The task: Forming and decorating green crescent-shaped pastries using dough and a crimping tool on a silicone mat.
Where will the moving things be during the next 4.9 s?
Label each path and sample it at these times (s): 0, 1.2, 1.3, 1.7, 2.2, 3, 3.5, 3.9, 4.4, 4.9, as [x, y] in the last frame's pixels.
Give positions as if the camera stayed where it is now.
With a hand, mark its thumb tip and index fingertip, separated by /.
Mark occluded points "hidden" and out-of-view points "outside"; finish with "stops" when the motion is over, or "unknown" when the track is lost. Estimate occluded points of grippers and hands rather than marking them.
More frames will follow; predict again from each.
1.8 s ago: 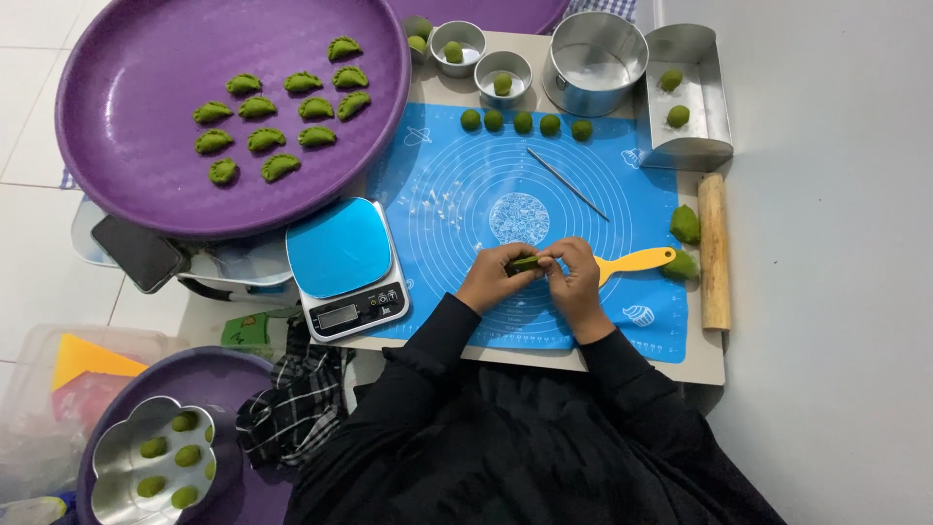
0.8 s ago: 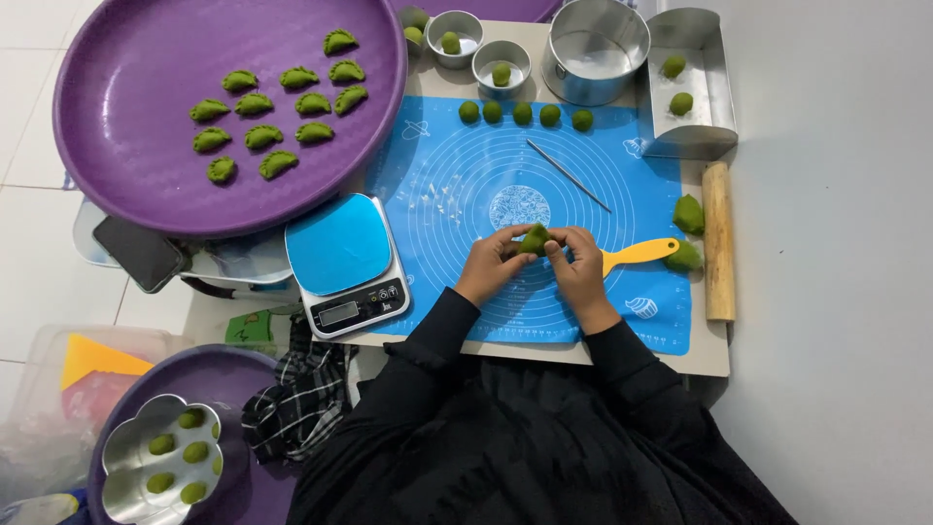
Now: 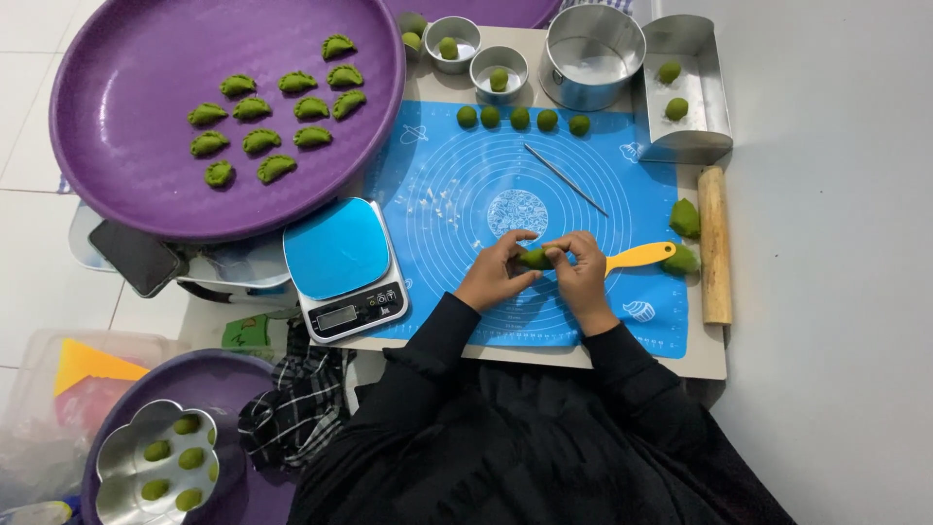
left hand: [537, 276]/[538, 237] [533, 259]/[529, 261] [538, 266]/[528, 256] [524, 247]/[516, 242] [527, 249]/[526, 249] [539, 266]/[542, 249] [536, 258]/[535, 242] [539, 263]/[538, 247] [537, 265]/[537, 240] [532, 250]/[531, 253]
right hand: [546, 246]/[544, 249] [538, 245]/[542, 238] [540, 248]/[546, 233] [530, 255]/[537, 231] [522, 262]/[526, 249] [544, 240]/[545, 249] [537, 248]/[538, 236] [535, 249]/[538, 251] [543, 243]/[543, 237] [539, 245]/[539, 245]

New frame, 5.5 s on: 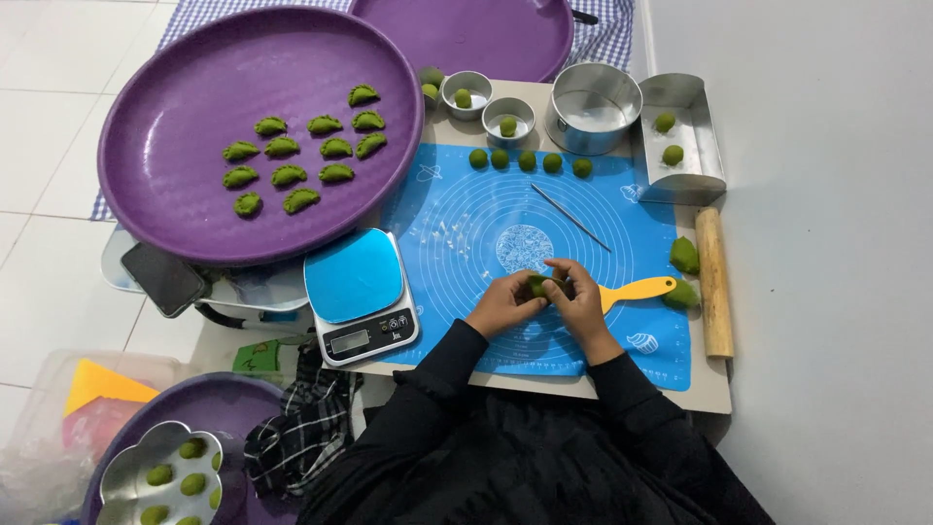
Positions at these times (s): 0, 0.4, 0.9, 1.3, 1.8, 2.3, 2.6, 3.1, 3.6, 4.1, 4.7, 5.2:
green crescent dough pastry: [544, 286] [540, 289] [546, 291] [541, 293] [547, 296] [546, 290] [546, 290] [538, 297] [550, 295] [552, 303] [553, 307] [542, 297]
left hand: [547, 300]/[550, 283] [543, 300]/[546, 289] [538, 303]/[541, 294] [545, 301]/[547, 297] [550, 302]/[533, 309] [540, 296]/[526, 309] [551, 303]/[535, 306] [538, 300]/[532, 309] [556, 308]/[554, 279] [560, 315]/[559, 298] [566, 323]/[561, 302] [552, 303]/[551, 288]
right hand: [543, 279]/[545, 265] [546, 281]/[550, 284] [536, 287]/[537, 277] [549, 283]/[543, 279] [559, 277]/[547, 278] [550, 290]/[533, 276] [548, 276]/[539, 277] [547, 285]/[537, 270] [552, 279]/[546, 273] [550, 280]/[560, 299] [556, 278]/[570, 305] [569, 273]/[549, 282]

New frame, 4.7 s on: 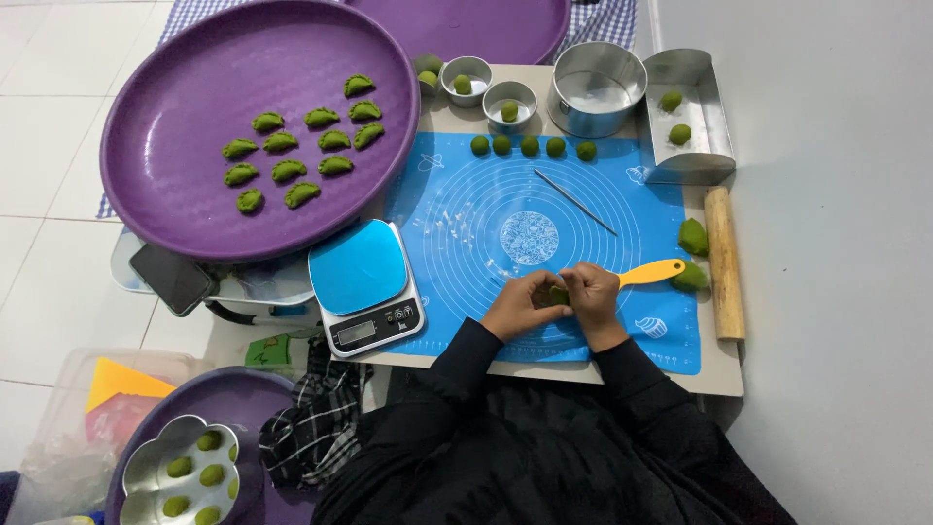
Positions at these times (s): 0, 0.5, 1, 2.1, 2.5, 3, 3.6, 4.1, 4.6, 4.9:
green crescent dough pastry: [558, 295] [546, 285] [549, 287] [533, 276] [532, 272] [531, 275] stops
left hand: [571, 310]/[566, 289] [556, 291]/[555, 276] [557, 291]/[555, 287] [541, 276]/[544, 266] [539, 271]/[541, 274] [546, 278]/[543, 271] [547, 286]/[544, 281] [549, 289]/[547, 275] [549, 285]/[549, 280] [547, 282]/[545, 288]
right hand: [560, 265]/[575, 292] [573, 260]/[553, 269] [570, 264]/[561, 280] [541, 270]/[546, 275] [544, 264]/[546, 256] [547, 263]/[548, 273] [544, 266]/[548, 276] [543, 267]/[544, 271] [542, 272]/[542, 271] [541, 276]/[541, 260]

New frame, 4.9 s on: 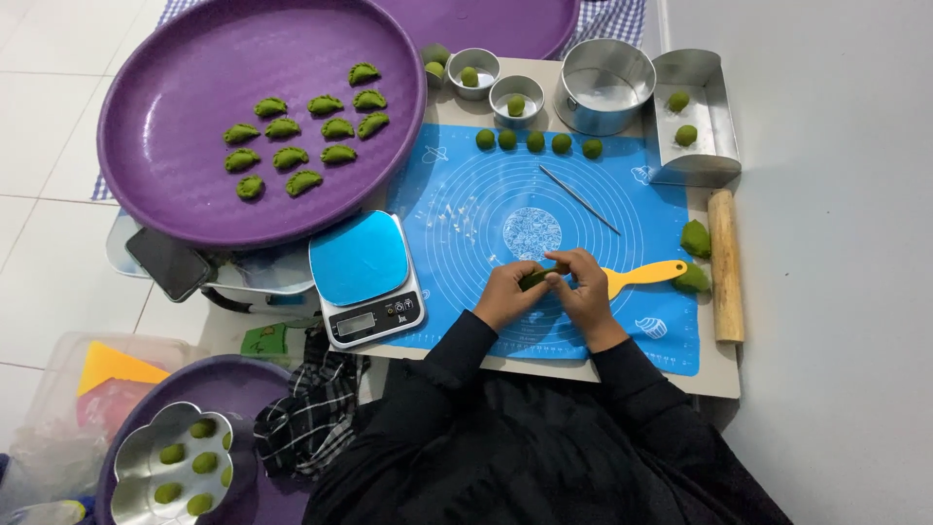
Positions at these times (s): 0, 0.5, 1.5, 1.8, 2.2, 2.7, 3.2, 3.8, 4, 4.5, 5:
left hand: [550, 277]/[547, 284] [552, 285]/[549, 267] [555, 285]/[551, 263] [551, 284]/[547, 263] [553, 288]/[552, 266] [555, 289]/[556, 272] [554, 298]/[559, 276] [552, 296]/[560, 274] [549, 294]/[558, 282] [557, 293]/[561, 268] [554, 283]/[550, 258]
right hand: [545, 271]/[545, 255] [561, 257]/[549, 252] [553, 262]/[553, 261] [550, 263]/[553, 247] [556, 260]/[557, 263] [550, 266]/[553, 264] [547, 271]/[547, 265] [547, 274]/[546, 266] [550, 278]/[544, 269] [549, 272]/[550, 266] [553, 262]/[551, 261]

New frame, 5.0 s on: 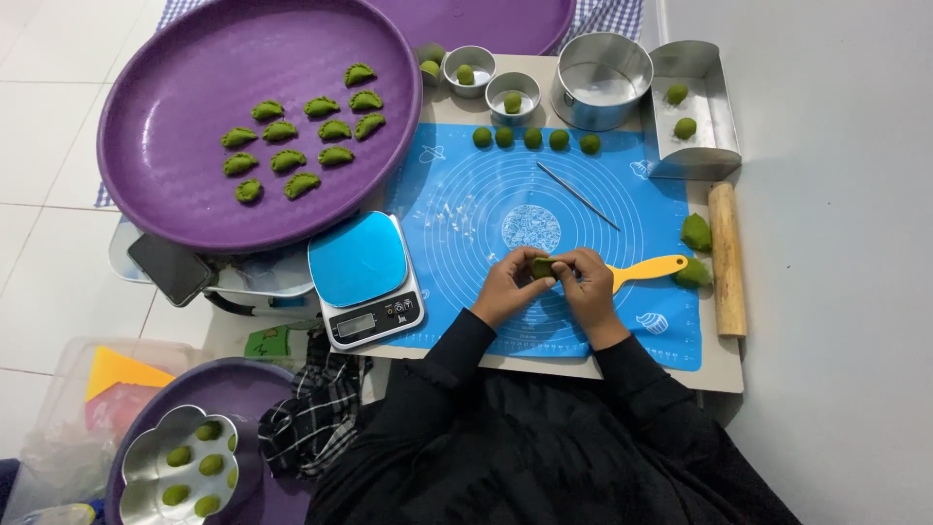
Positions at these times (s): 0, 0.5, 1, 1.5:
left hand: [553, 281]/[548, 256] [552, 284]/[548, 258] [560, 290]/[557, 267] [538, 271]/[529, 263]
right hand: [552, 259]/[550, 258] [553, 259]/[550, 260] [547, 266]/[548, 262] [571, 252]/[572, 240]

